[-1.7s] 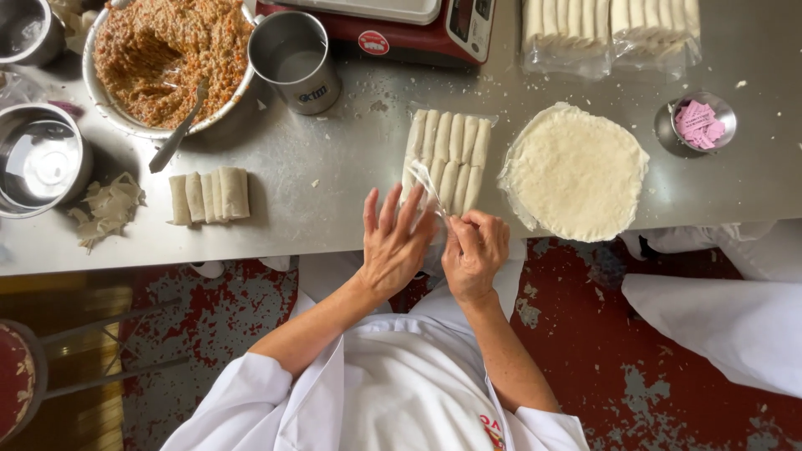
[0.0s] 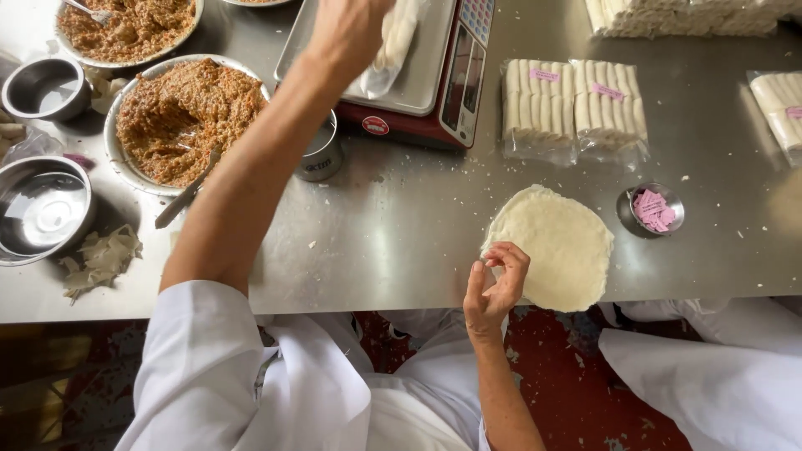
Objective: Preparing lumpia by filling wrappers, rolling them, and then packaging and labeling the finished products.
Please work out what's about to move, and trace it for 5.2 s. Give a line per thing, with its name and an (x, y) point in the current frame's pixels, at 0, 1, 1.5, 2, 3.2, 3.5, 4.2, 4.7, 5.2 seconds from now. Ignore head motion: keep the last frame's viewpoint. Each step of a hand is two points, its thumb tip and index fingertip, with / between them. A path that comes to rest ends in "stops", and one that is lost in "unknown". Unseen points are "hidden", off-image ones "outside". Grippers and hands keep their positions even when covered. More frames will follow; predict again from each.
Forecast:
clear bag of lumpia rolls: (393, 38) (388, 31) (384, 34) (396, 63) (417, 243) stops
left hand: (356, 11)/(379, 7) (386, 69)/(394, 37) (383, 88)/(397, 40) (359, 65)/(364, 55) (379, 289)/(386, 290) (403, 297)/(391, 284) (362, 306)/(367, 303) (349, 295)/(361, 300) (508, 278)/(504, 258)
right hand: (481, 263)/(487, 254) (479, 262)/(486, 252) (476, 261)/(484, 253) (472, 262)/(480, 250) (422, 296)/(421, 299) (422, 298)/(419, 308) (625, 246)/(610, 248) (657, 208)/(654, 205) (545, 255)/(550, 258)

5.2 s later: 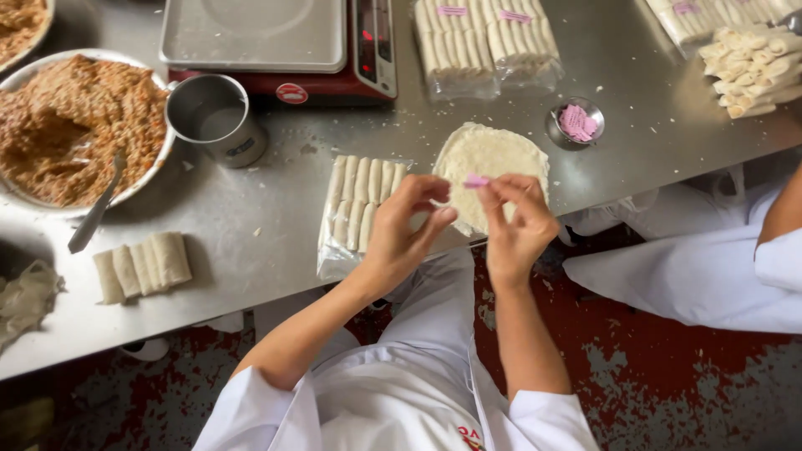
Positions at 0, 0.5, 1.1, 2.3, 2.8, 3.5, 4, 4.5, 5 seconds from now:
pink paper label: (476, 182) (418, 230) (380, 290) (368, 205) (373, 208) (366, 208) (355, 204) (364, 207) (364, 207)
left hand: (449, 208)/(442, 190) (400, 241)/(393, 244) (346, 274)/(345, 256) (346, 234)/(356, 210) (367, 244)/(372, 210) (389, 289)/(379, 240) (360, 277)/(369, 265) (328, 259)/(321, 232) (378, 288)/(370, 271)
right hand: (481, 179)/(485, 181) (415, 236)/(435, 216) (387, 311)/(381, 285) (347, 257)/(369, 202) (362, 295)/(375, 273) (399, 279)/(399, 284) (361, 251)/(362, 206) (395, 269)/(413, 244) (396, 272)/(408, 255)

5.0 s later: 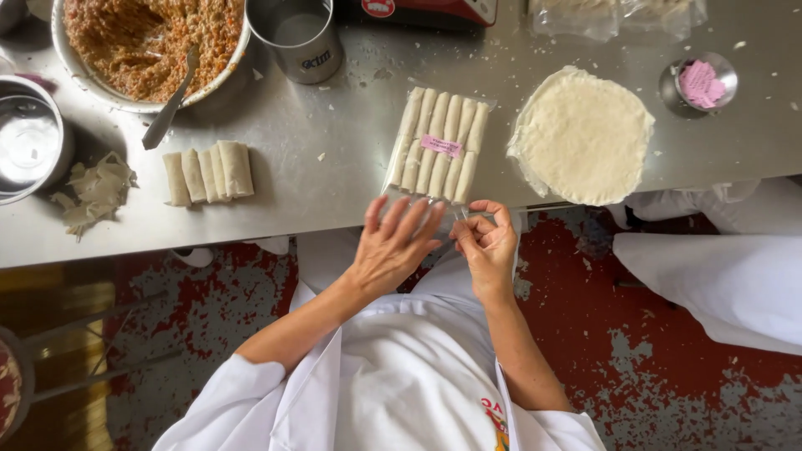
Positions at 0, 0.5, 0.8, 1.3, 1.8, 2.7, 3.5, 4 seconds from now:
clear bag of lumpia rolls: (439, 148) (474, 176) (596, 85) outside outside outside stops
pink paper label: (441, 145) (473, 168) (597, 79) outside outside outside stops
stack of round lumpia wrappers: (581, 137) (581, 137) (581, 137) (581, 137) (581, 137) (581, 137) (579, 137) (581, 156)
left hand: (437, 235)/(434, 215) (504, 248)/(503, 246) (504, 277)/(520, 267) (428, 236)/(451, 237) (425, 229)/(454, 231) (438, 231)/(461, 234) (571, 204)/(578, 201) (564, 204)/(564, 188)
right hand: (456, 222)/(471, 206) (534, 174)/(511, 146) (652, 72)/(588, 30) outside outside outside (617, 205)/(632, 198) (635, 153)/(645, 144)

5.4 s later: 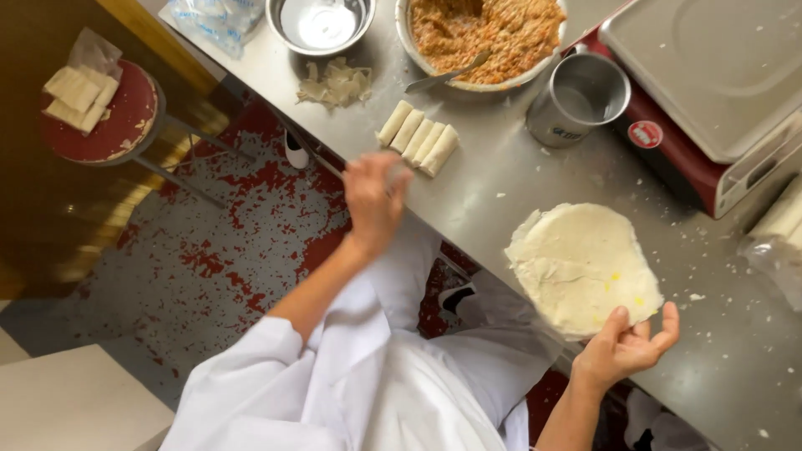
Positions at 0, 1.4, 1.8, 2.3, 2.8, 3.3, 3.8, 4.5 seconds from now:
stack of round lumpia wrappers: (583, 271) (635, 311) stops
single lumpia roll: (393, 123) (531, 235) (604, 266) (633, 279) (621, 287) (631, 303) (622, 295) hidden
left hand: (407, 179)/(405, 166) (505, 235)/(513, 240) (621, 159)/(593, 132) (616, 190)/(631, 175) (607, 274)/(633, 288) (626, 296)/(644, 307) (602, 318)/(617, 322) (415, 150)/(413, 144)
right hand: (626, 311)/(668, 306) (541, 271)/(551, 240) (617, 268)/(629, 248) (656, 285)/(663, 266) (647, 296)/(655, 272) (657, 311)/(664, 288) (650, 301)/(649, 283) (538, 238)/(551, 220)

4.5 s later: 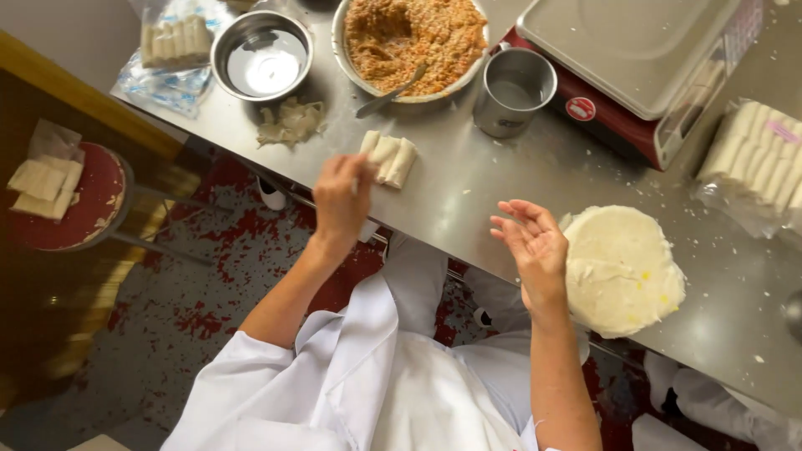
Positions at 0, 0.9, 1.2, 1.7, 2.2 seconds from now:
left hand: (375, 167)/(371, 162) (361, 142)/(353, 151) (355, 139)/(352, 144) (342, 137)/(341, 137) (353, 148)/(353, 141)
right hand: (505, 222)/(513, 203) (395, 175)/(415, 149) stops

